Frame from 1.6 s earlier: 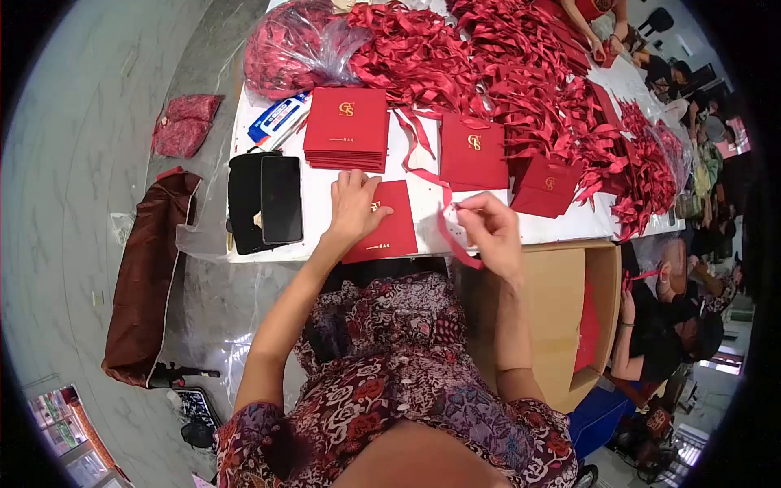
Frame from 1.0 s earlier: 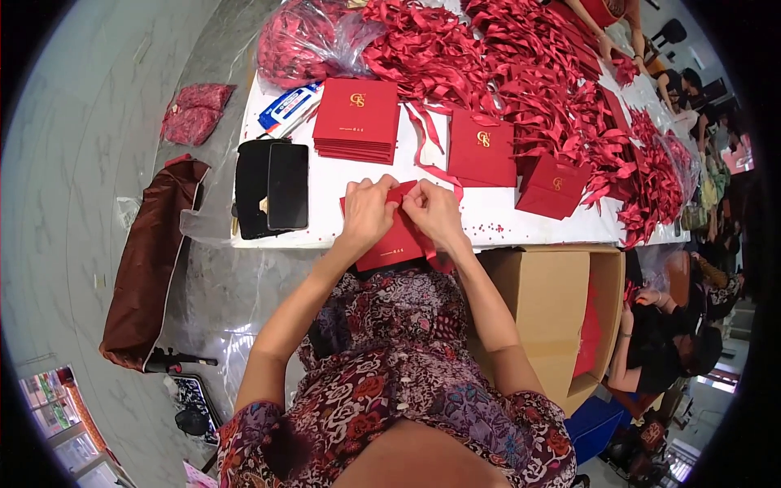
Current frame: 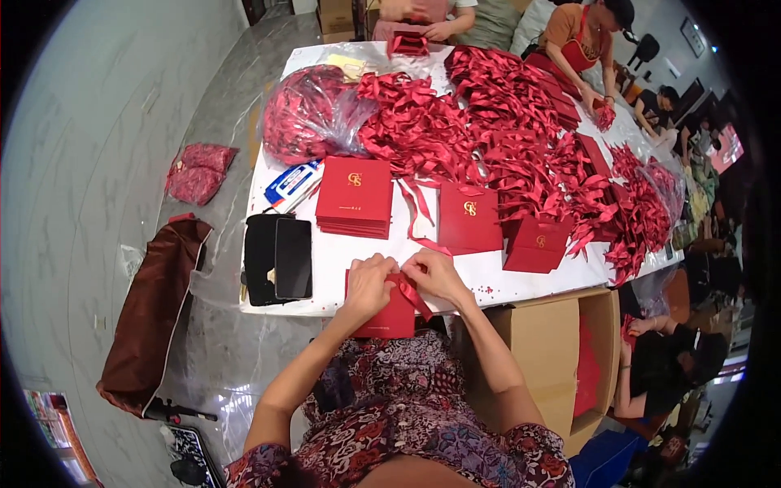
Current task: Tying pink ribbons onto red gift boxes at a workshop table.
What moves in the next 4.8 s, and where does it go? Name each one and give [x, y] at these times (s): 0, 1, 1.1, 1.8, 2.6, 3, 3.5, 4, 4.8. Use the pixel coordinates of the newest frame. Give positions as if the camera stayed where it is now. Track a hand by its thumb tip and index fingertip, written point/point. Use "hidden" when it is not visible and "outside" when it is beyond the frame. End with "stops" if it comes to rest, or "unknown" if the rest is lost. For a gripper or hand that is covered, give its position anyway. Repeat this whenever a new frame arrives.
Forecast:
red paper gift bag with gold logo: [382, 306] [379, 287] [380, 287] [383, 280] [381, 282] [389, 289] [392, 291] [398, 294] [389, 308]
pink satin ribbon: [412, 295] [400, 278] [401, 279] [408, 282] [408, 264] [430, 265] [431, 269] [428, 267] [418, 304]
left hand: [392, 284]/[393, 273] [385, 260]/[376, 252] [387, 259]/[378, 251] [391, 295]/[390, 298] [365, 284]/[353, 262] [372, 279]/[361, 253] [370, 271]/[368, 261] [372, 272]/[369, 266] [383, 279]/[378, 274]
right hand: [403, 269]/[407, 266] [410, 297]/[421, 293] [410, 300]/[422, 296] [428, 259]/[438, 260] [403, 277]/[406, 272] [388, 273]/[392, 269] [381, 270]/[387, 269] [381, 272]/[386, 265] [382, 267]/[383, 271]

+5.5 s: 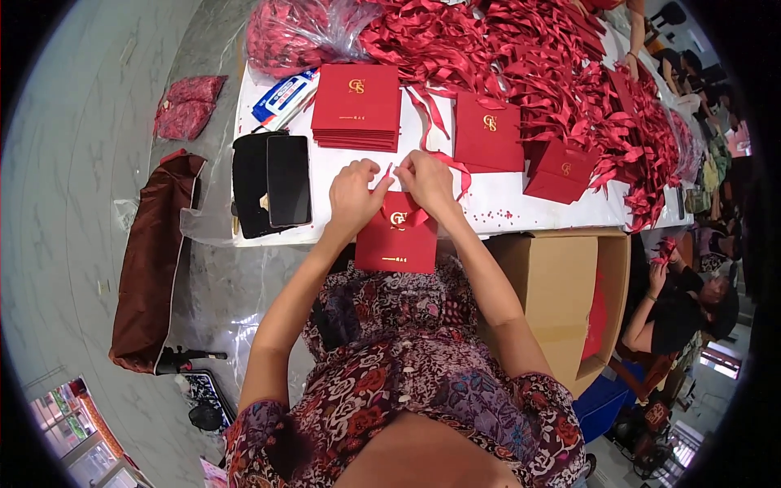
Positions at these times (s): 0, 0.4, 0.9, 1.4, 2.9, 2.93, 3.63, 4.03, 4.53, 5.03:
red paper gift bag with gold logo: [397, 233] [398, 231] [395, 229] [396, 200] [394, 221] [395, 221] [397, 234] [397, 229] [399, 226] [390, 217]
pink satin ribbon: [417, 217] [420, 215] [418, 217] [426, 202] [389, 161] [390, 161] [389, 165] [396, 164] [402, 166] [392, 158]
pink satin ribbon: [442, 156] [442, 156] [442, 156] [442, 156] [477, 241] [474, 246] [412, 194] [419, 198] [429, 218] [421, 203]
left hand: [387, 180]/[376, 174] [390, 175]/[385, 174] [394, 176]/[388, 175] [372, 204]/[366, 181] [395, 207]/[393, 177] [396, 207]/[394, 178] [403, 203]/[403, 190] [400, 203]/[405, 190] [416, 211]/[416, 201] [404, 186]/[393, 176]
right hand: [397, 170]/[408, 171] [400, 168]/[402, 167] [399, 171]/[398, 168] [438, 147]/[433, 148] [470, 194]/[467, 187] [461, 194]/[459, 190] [413, 196]/[421, 194] [414, 195]/[422, 186] [415, 170]/[424, 178] [424, 226]/[438, 229]

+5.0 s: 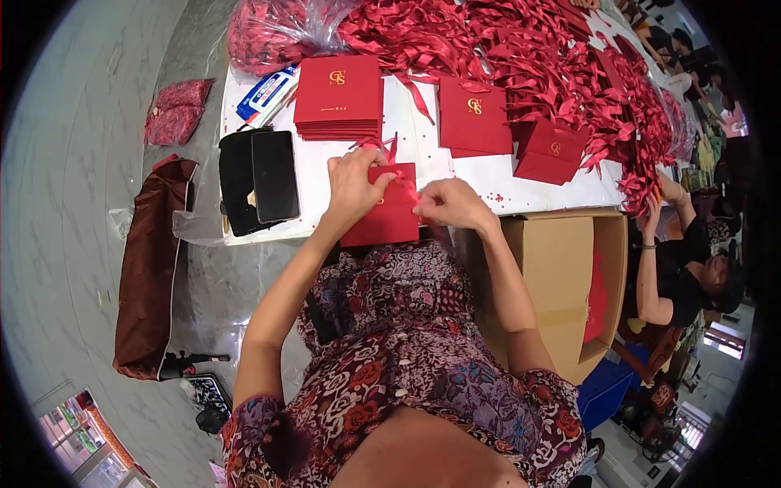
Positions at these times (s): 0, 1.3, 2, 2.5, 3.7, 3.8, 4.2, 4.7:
red paper gift bag with gold logo: [379, 206] [380, 201] [381, 208] [385, 210] [389, 217] [391, 216] [400, 208] [390, 220]
pink satin ribbon: [409, 189] [419, 171] [424, 171] [422, 176] [370, 187] [370, 188] [368, 186] [404, 233]
left hand: [393, 175]/[381, 165] [378, 199]/[384, 191] [360, 187]/[353, 168] [356, 184]/[354, 174] [360, 191]/[364, 184] [359, 193]/[364, 185] [365, 190]/[362, 186] [377, 197]/[375, 190]
right hand: [416, 214]/[430, 216] [383, 208]/[385, 193] [376, 184]/[381, 178] [372, 187]/[380, 183] [376, 194]/[380, 190] [375, 194]/[380, 191] [374, 192]/[378, 187] [381, 183]/[387, 187]

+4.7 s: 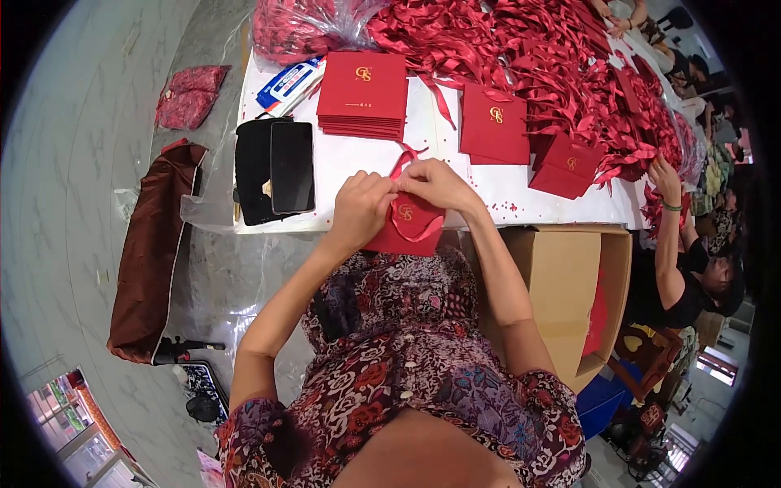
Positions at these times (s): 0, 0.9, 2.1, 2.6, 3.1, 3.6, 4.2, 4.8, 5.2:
red paper gift bag with gold logo: [404, 221] [405, 229] [420, 223] [429, 158] [484, 124] [493, 121] [498, 128] stops
pink satin ribbon: [404, 156] [409, 161] [437, 159] [440, 77] hidden hidden hidden hidden hidden
pink satin ribbon: [417, 234] [402, 214] [430, 169] [447, 88] hidden hidden hidden hidden hidden
left hand: [394, 197]/[392, 190] [389, 174]/[372, 172] [416, 214]/[408, 184] [421, 145]/[403, 115] [480, 113]/[452, 84] [437, 160]/[429, 123] [395, 185]/[389, 163] [395, 185]/[391, 162] [413, 168]/[418, 145]
right hand: [398, 183]/[402, 187] [427, 159]/[438, 166] [453, 132]/[452, 133] [487, 167]/[487, 158] [478, 178]/[482, 165] [483, 161]/[498, 138] [423, 72]/[423, 61] [414, 71]/[419, 69] [451, 113]/[467, 89]

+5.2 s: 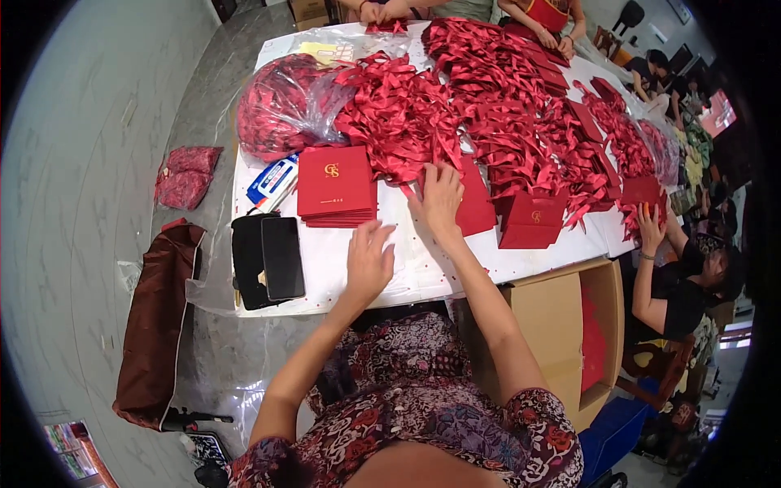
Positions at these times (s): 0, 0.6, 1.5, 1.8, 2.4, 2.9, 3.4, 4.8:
red paper gift bag with gold logo: [333, 179] [333, 179] [333, 179] [333, 179] [333, 179] [328, 180] [329, 186] [353, 277]
loose heap of pink ribbons: [398, 120] [398, 114] [399, 107] [400, 107] [393, 122] [393, 128] [393, 140] [393, 140]
left hand: [388, 249]/[389, 228] [403, 166]/[404, 140] [382, 144]/[377, 129] [380, 148]/[378, 132] [403, 218]/[407, 203] [343, 219]/[341, 186] [325, 221]/[336, 197] [415, 254]/[428, 255]
right hand: [419, 192]/[429, 167] [428, 185]/[439, 165] [420, 173]/[426, 153] [428, 163]/[451, 143] [417, 186]/[417, 170] [398, 188]/[399, 179] [419, 231]/[421, 223] [438, 274]/[438, 268]

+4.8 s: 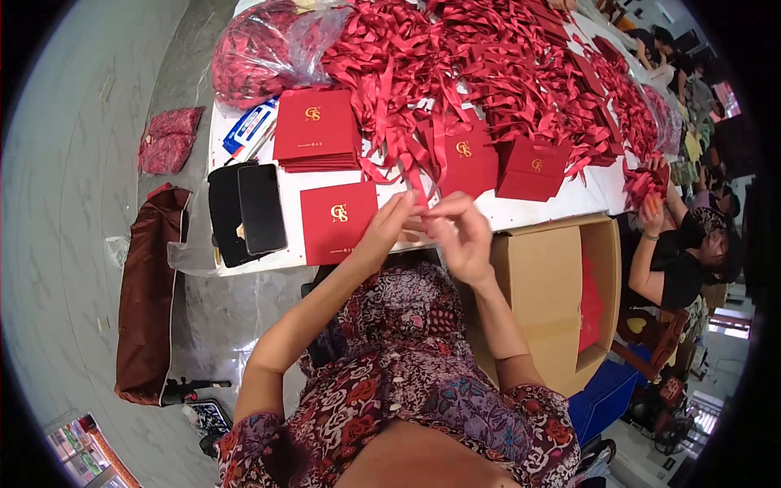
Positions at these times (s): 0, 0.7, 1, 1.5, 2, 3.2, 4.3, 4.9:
red paper gift bag with gold logo: [464, 157] [464, 157] [464, 157] [464, 157] [470, 142] [466, 127] stops
red paper gift bag with gold logo: [339, 222] [339, 222] [339, 222] [339, 222] [339, 222] [339, 222] [367, 237] [372, 240]
pink satin ribbon: [419, 199] [428, 179] [421, 193] [419, 192] [429, 192] [425, 175] [382, 192] [380, 192]
loose heap of pink ribbons: [388, 78] [394, 63] [399, 62] [399, 63] [392, 68] stops
left hand: [410, 198]/[424, 199] [421, 137]/[411, 125] [400, 160]/[397, 139] [396, 141]/[396, 133] [446, 155]/[427, 148] [407, 194]/[407, 163] [375, 219]/[362, 194] [373, 212]/[372, 201]
right hand: [436, 219]/[436, 212] [448, 195]/[451, 190] [443, 193]/[447, 188] [442, 192]/[446, 187] [441, 187]/[447, 180] [450, 167]/[453, 163] [387, 205]/[393, 203] [383, 210]/[391, 208]

